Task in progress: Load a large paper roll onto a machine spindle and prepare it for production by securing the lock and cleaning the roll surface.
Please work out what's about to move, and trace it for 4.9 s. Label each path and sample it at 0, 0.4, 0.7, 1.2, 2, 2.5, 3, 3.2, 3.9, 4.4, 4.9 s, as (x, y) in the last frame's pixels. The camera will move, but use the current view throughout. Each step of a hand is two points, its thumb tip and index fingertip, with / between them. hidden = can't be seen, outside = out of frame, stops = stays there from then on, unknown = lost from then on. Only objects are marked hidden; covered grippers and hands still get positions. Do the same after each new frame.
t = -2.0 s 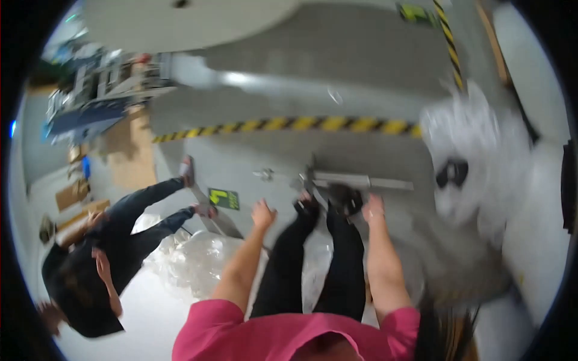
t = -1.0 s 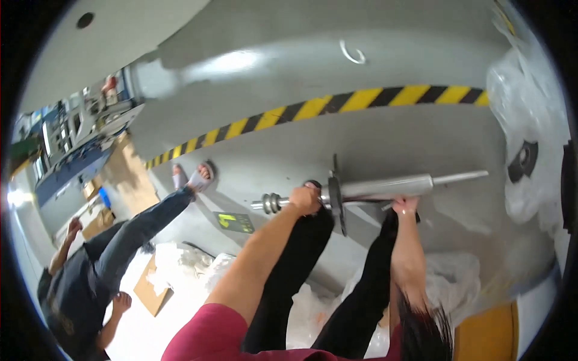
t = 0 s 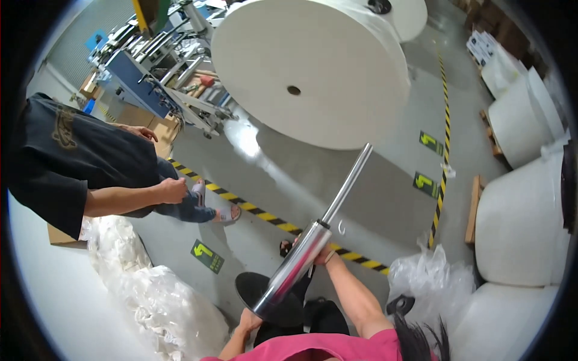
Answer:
steel spindle shaft with flange: (298, 260) (285, 222) (278, 195) (278, 175) (281, 124) (285, 125) (286, 111) (279, 118) (273, 129) (269, 120) (287, 113)
metal hex key: (312, 269) (301, 233) hidden hidden (296, 134) (310, 163) (271, 193) (257, 174) (305, 204) (332, 259) (351, 315)
left hand: (267, 309)/(263, 304) (262, 282)/(258, 286) (265, 257)/(262, 263) (267, 233)/(264, 239) (263, 167)/(258, 173) (275, 159)/(270, 160) (291, 129)/(285, 130) (298, 118)/(293, 120) (286, 111)/(278, 118) (290, 107)/(277, 95) (336, 240)/(332, 238)
right hand: (312, 229)/(301, 235) (298, 197)/(294, 205) (281, 173)/(276, 179) (280, 151)/(275, 158) (299, 117)/(296, 118) (310, 143)/(305, 147) (263, 186)/(261, 185) (251, 161)/(250, 163) (302, 193)/(299, 198) (331, 257)/(326, 259) (362, 312)/(360, 310)

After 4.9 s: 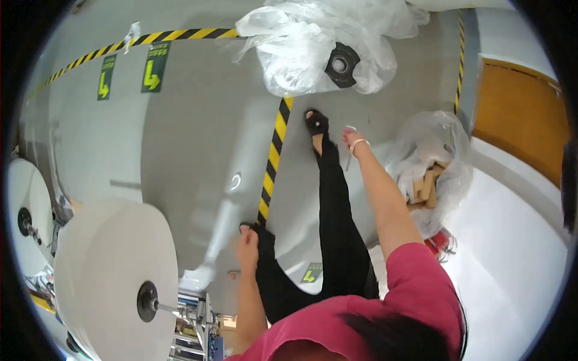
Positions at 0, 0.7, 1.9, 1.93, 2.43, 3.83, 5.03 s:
black locking disc: (340, 65) (347, 58) (391, 41) (385, 39) (54, 171) hidden (54, 273)
metal hex key: (350, 149) (348, 107) (403, 37) (397, 35) (141, 63) hidden (41, 240)
left hand: (254, 234)/(252, 232) (317, 215)/(317, 217) (273, 218)/(277, 214) (269, 214)/(273, 210) (112, 170)/(150, 142) (46, 255)/(46, 244) (64, 276)/(66, 275)
right hand: (346, 133)/(343, 133) (353, 79)/(353, 85) (395, 44)/(403, 44) (393, 44)/(402, 42) (137, 83)/(159, 46) unknown

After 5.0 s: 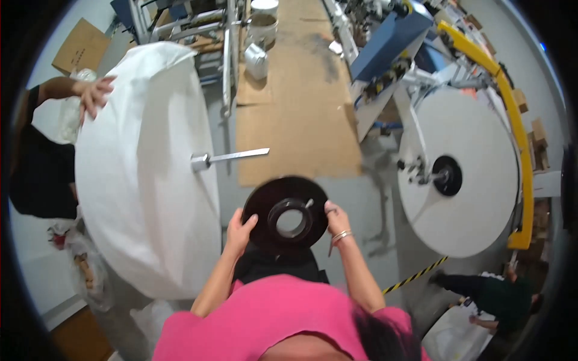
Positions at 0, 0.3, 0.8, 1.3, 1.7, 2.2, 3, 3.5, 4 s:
black locking disc: (286, 217) (295, 182) (295, 162) (279, 157) (271, 154) (230, 158) (217, 167) (207, 165) (206, 166)
metal hex key: (331, 236) (334, 193) (319, 162) (292, 159) (273, 157) (251, 155) (240, 157) (212, 150) (211, 151)
left hand: (256, 215)/(255, 211) (271, 187)/(266, 188) (285, 166)/(280, 169) (279, 151)/(276, 153) (270, 159)/(267, 160) (231, 170)/(228, 173) (219, 173)/(219, 172) (207, 175)/(210, 170) (206, 175)/(208, 172)
right hand: (327, 200)/(322, 207) (324, 160)/(324, 175) (304, 140)/(302, 153) (285, 144)/(281, 150) (267, 148)/(266, 154) (248, 155)/(249, 161) (219, 159)/(223, 164) (208, 158)/(210, 161) (208, 157)/(213, 162)

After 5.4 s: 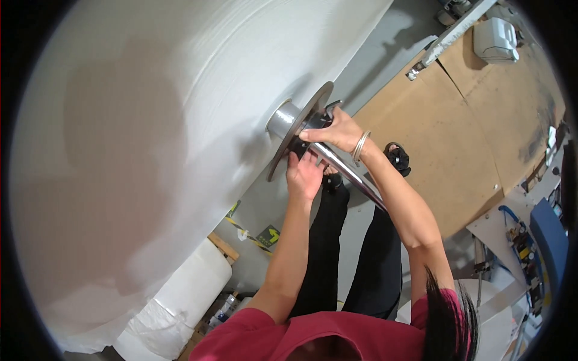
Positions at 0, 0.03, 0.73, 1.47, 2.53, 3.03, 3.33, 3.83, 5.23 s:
black locking disc: (303, 129) (301, 128) (289, 126) (275, 119) stops
metal hex key: (333, 106) (332, 103) (324, 105) (310, 98) (330, 111) (311, 90) (307, 92) (309, 85) (302, 98)
left hand: (289, 152)/(307, 135) (287, 152)/(305, 135) (280, 147)/(292, 134) (265, 137)/(273, 130) (268, 124)/(293, 127) (264, 132)/(299, 130) (264, 133)/(296, 129) stops
right hand: (306, 133)/(325, 114) (305, 133)/(325, 112) (303, 122)/(309, 109) (280, 123)/(294, 103) (336, 112)/(335, 109) (321, 86)/(315, 85) (312, 89)/(305, 92) (317, 78)/(317, 81) (309, 94)/(312, 101)

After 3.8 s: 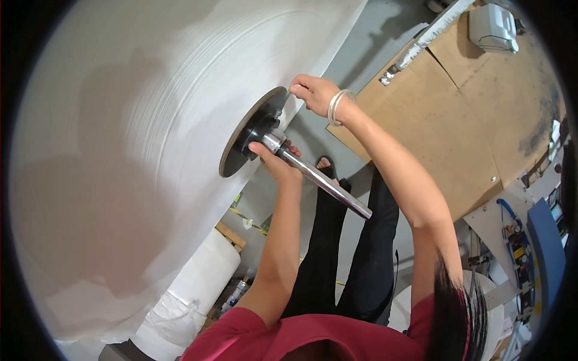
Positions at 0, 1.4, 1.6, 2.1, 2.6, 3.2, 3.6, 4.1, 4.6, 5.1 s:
metal hex key: (287, 97) (282, 110) (314, 136) (286, 102) (290, 103) (320, 137) (281, 109) (295, 98) (285, 104) (287, 103)
right hand: (294, 91)/(296, 92) (288, 106)/(292, 112) (288, 113)/(288, 117) (289, 103)/(286, 102) (288, 107)/(287, 104) (281, 114)/(288, 123) (289, 100)/(292, 110) (297, 101)/(293, 96) (292, 103)/(285, 99) (293, 105)/(289, 99)

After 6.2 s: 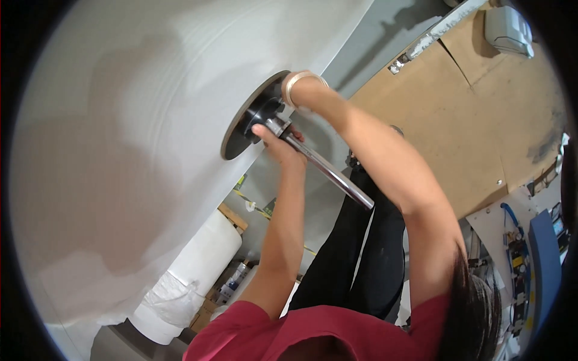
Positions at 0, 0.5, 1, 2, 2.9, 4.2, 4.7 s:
metal hex key: hidden (298, 69) (291, 88) (314, 108) (290, 88) stops
right hand: (287, 98)/(292, 98) (301, 71)/(301, 76) (296, 87)/(289, 86) (293, 87)/(286, 94) (295, 87)/(293, 83) (292, 93)/(300, 98) (299, 84)/(297, 84)

